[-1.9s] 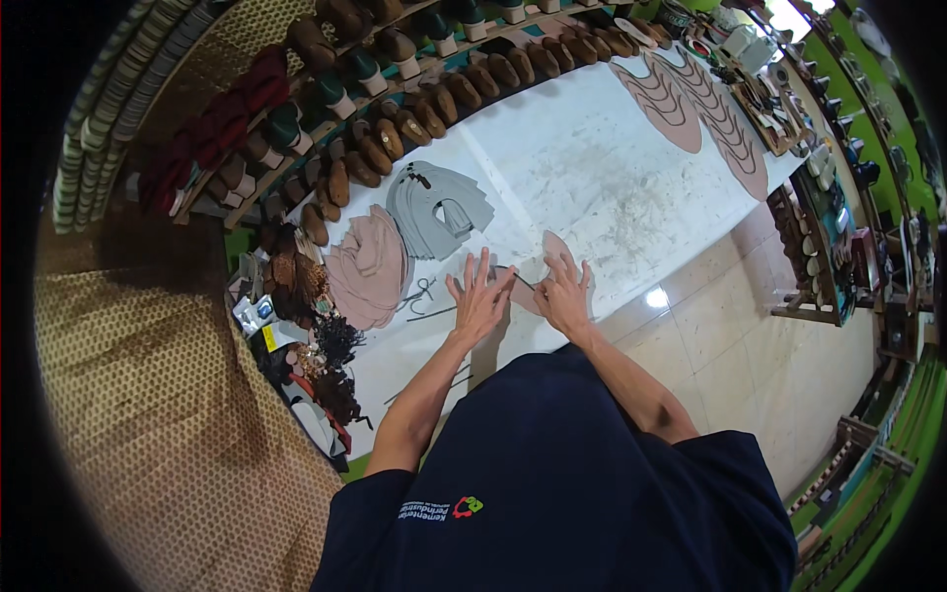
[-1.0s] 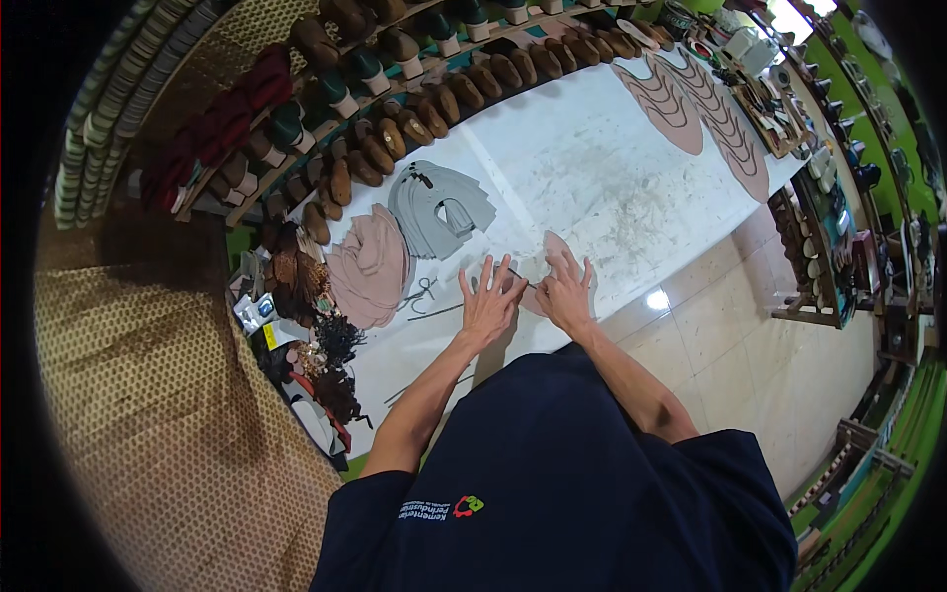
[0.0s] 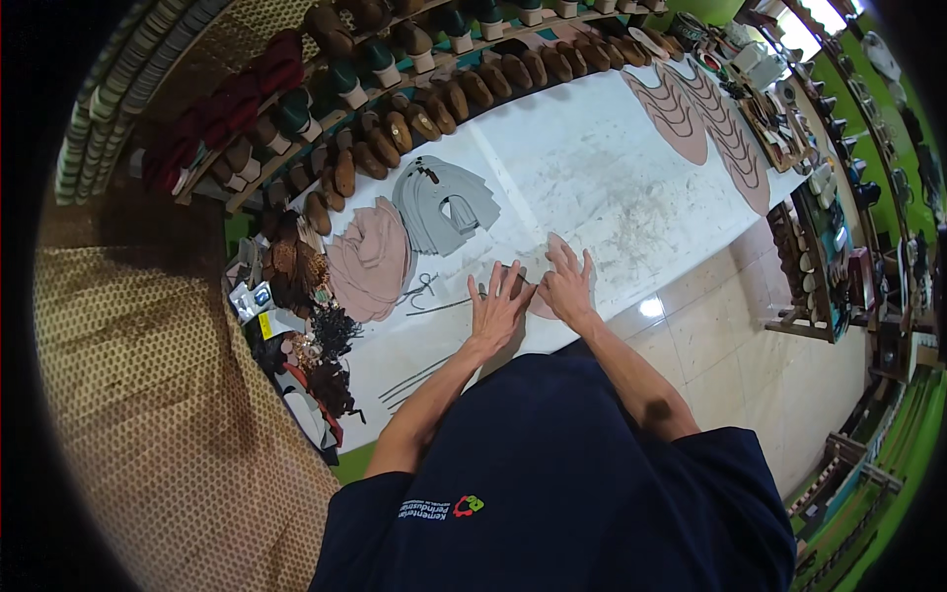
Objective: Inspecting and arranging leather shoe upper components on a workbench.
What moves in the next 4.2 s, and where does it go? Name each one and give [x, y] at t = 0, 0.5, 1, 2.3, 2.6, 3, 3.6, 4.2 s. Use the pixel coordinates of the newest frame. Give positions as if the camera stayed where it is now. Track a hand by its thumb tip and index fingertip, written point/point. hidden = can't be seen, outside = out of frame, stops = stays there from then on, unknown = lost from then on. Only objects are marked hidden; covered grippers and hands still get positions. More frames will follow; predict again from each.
pink leather shoe upper: [540, 303] [549, 303] [551, 300] [557, 296] stops
thin black trim strip: [531, 283] [541, 286] [543, 284] [544, 280] [545, 279] [545, 278] stops
left hand: [520, 305]/[535, 283] [526, 306]/[533, 285] [528, 307]/[532, 288] [541, 312]/[543, 284] [549, 307]/[544, 283] [555, 303]/[549, 279] [560, 299]/[551, 276] [561, 296]/[551, 275]
right hand: [543, 285]/[548, 284] [566, 299]/[569, 289] [567, 277]/[573, 276] [561, 268]/[566, 266] [559, 268]/[563, 265] [558, 267]/[561, 264] [555, 264]/[555, 259] [569, 274]/[569, 258]

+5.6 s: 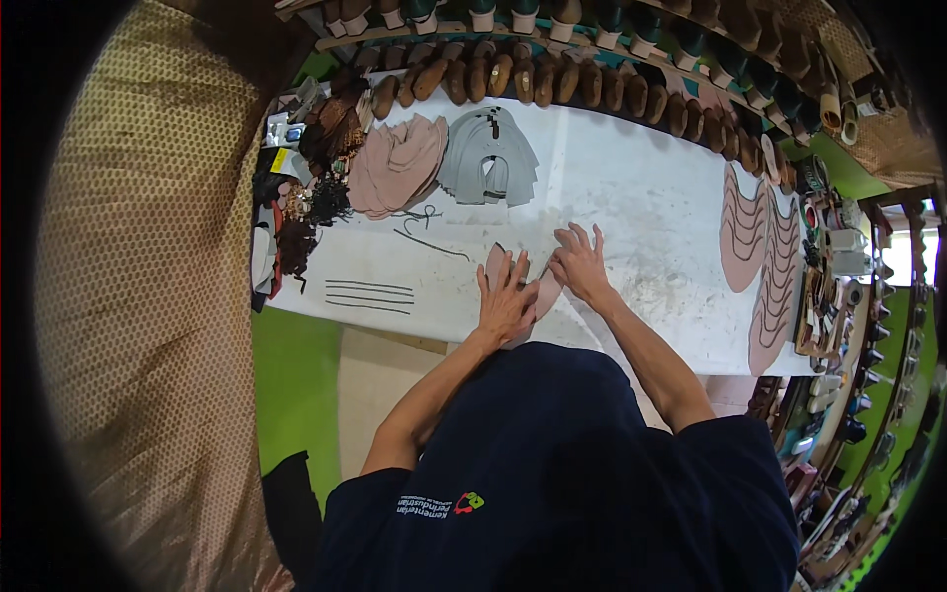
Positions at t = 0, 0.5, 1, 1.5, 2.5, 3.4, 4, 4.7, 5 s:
pink leather shoe upper: [539, 299] [538, 299] [539, 298] [541, 296] [542, 295] [536, 297] [524, 303] [518, 302] [515, 302]
thin black trim strip: [534, 281] [533, 280] [538, 273] [542, 268] [545, 263] [533, 271] [524, 285] [519, 282] [516, 282]
left hand: [532, 309]/[538, 283] [532, 307]/[543, 278] [535, 306]/[546, 271] [539, 290]/[544, 273] [543, 284]/[549, 260] [544, 288]/[549, 258] [504, 300]/[507, 277] [503, 288]/[499, 251] [493, 277]/[487, 244]
right hand: [552, 263]/[556, 261] [548, 262]/[554, 260] [556, 266]/[559, 258] [559, 255]/[563, 251] [557, 254]/[564, 251] [572, 254]/[573, 242] [551, 291]/[543, 274] [529, 304]/[521, 286] [534, 292]/[539, 279]

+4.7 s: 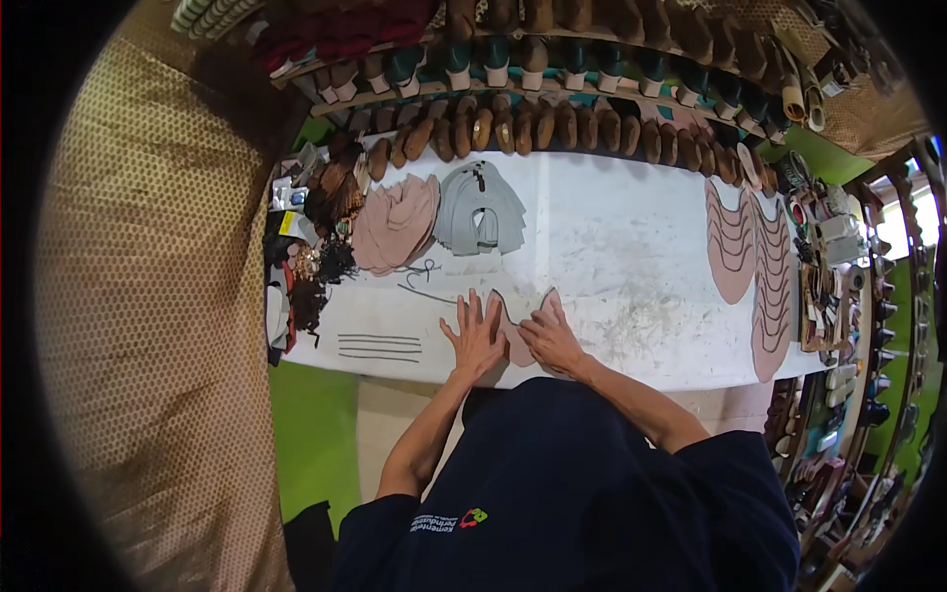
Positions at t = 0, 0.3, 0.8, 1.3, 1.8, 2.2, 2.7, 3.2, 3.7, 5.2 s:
pink leather shoe upper: [519, 343] [518, 344] [517, 342] [522, 341] [551, 342] [620, 381] [695, 383] [723, 328] [724, 305] [727, 303]
thin black trim strip: [518, 324] [516, 325] [514, 325] [518, 322] [545, 323] [612, 359] [687, 363] [713, 312] [713, 290] [715, 289]
left hand: [504, 332]/[497, 297] [494, 322]/[486, 291] [488, 322]/[476, 314] [489, 316]/[484, 316] [515, 328]/[506, 329] [585, 365]/[576, 364] [659, 359]/[653, 356] [687, 301]/[682, 299] [688, 279]/[679, 279] [701, 296]/[697, 268]
right hand: [530, 344]/[520, 329] [533, 333]/[536, 320] [543, 324]/[555, 313] [552, 316]/[556, 314] [582, 319]/[585, 317] [650, 354]/[652, 351] [720, 362]/[721, 360] [742, 311]/[743, 307] [740, 289]/[741, 287] [727, 300]/[733, 282]

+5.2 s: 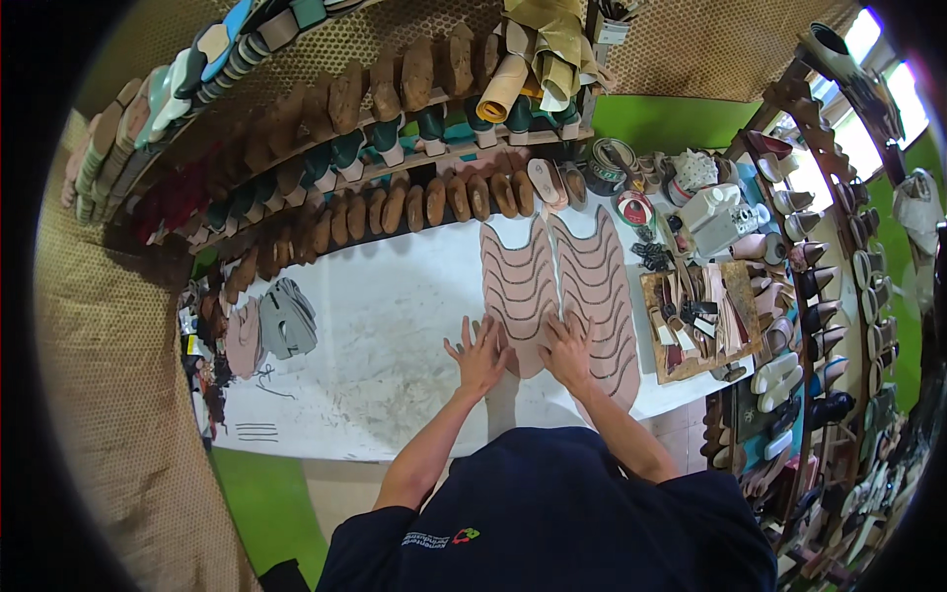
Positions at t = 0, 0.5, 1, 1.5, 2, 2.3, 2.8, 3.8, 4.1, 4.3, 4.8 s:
pink leather shoe upper: hidden hidden hidden hidden hidden [255, 349] [243, 338] [223, 347] [263, 369] [277, 380] [322, 427]
left hand: [508, 350]/[496, 321] [508, 355]/[492, 320] [426, 412]/[394, 387] [343, 468]/[312, 453] [295, 467]/[268, 457] [274, 453]/[251, 441] [260, 391]/[249, 374] [258, 361]/[234, 334] [280, 375]/[277, 361] [290, 382]/[292, 379] [329, 435]/[332, 431]
right hand: [541, 347]/[546, 325] [541, 344]/[545, 324] [460, 386]/[459, 373] [357, 440]/[355, 433] [285, 397]/[283, 394] [269, 366]/[265, 365] [246, 332]/[250, 326] [229, 328]/[234, 320] [272, 366]/[276, 359] [299, 385]/[300, 379] [350, 438]/[349, 435]

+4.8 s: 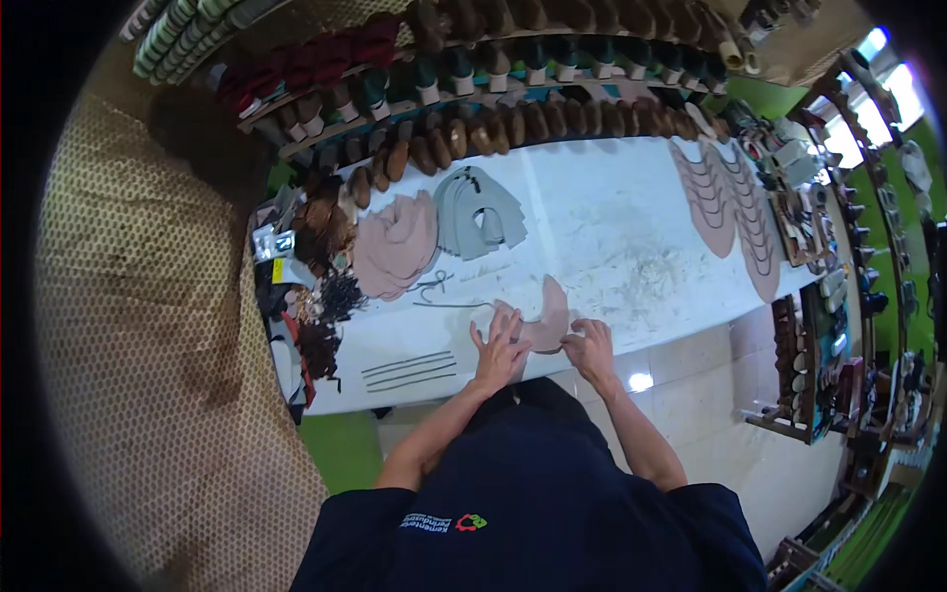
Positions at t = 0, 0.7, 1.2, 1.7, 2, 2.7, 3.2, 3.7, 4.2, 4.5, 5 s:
thin black trim strip: [405, 361] [405, 361] [413, 358] [439, 346] [507, 336] [542, 332] [541, 332] [543, 332] [540, 321] stops
black cord: [451, 305] [451, 305] [451, 305] [451, 305] [451, 305] [466, 302] [466, 273] [440, 284] stops
left hand: [527, 352]/[530, 346] [447, 356]/[447, 350] [451, 353]/[450, 352] [465, 344]/[466, 342] [484, 343]/[485, 340] [463, 313]/[463, 305] [472, 280]/[469, 278] [472, 303]/[471, 297] [496, 323]/[505, 311] [496, 324]/[504, 311] [498, 321]/[507, 303]
right hand: [569, 344]/[567, 340] [527, 341]/[529, 335] [483, 344]/[484, 338] [477, 341]/[482, 339] [543, 341]/[548, 340] [598, 333]/[605, 326] [518, 331]/[520, 325] [508, 327]/[508, 324] [514, 304]/[516, 301] stops

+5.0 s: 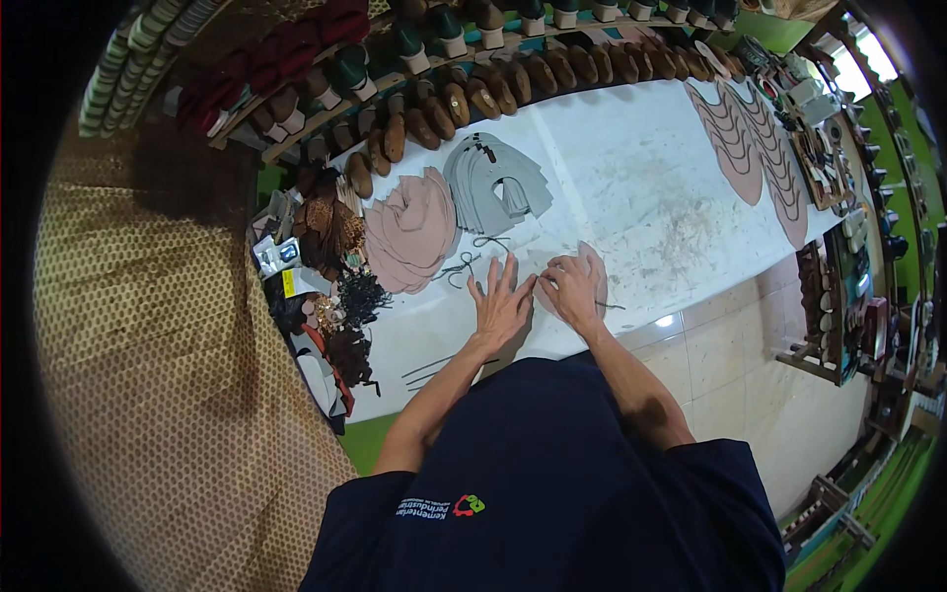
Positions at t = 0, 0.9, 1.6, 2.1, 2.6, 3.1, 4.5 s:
right hand: [543, 280]/[545, 275] [554, 287]/[561, 284] [553, 291]/[559, 288] [552, 291]/[560, 289] [559, 293]/[562, 292] [558, 291]/[561, 293] [575, 299]/[576, 289]

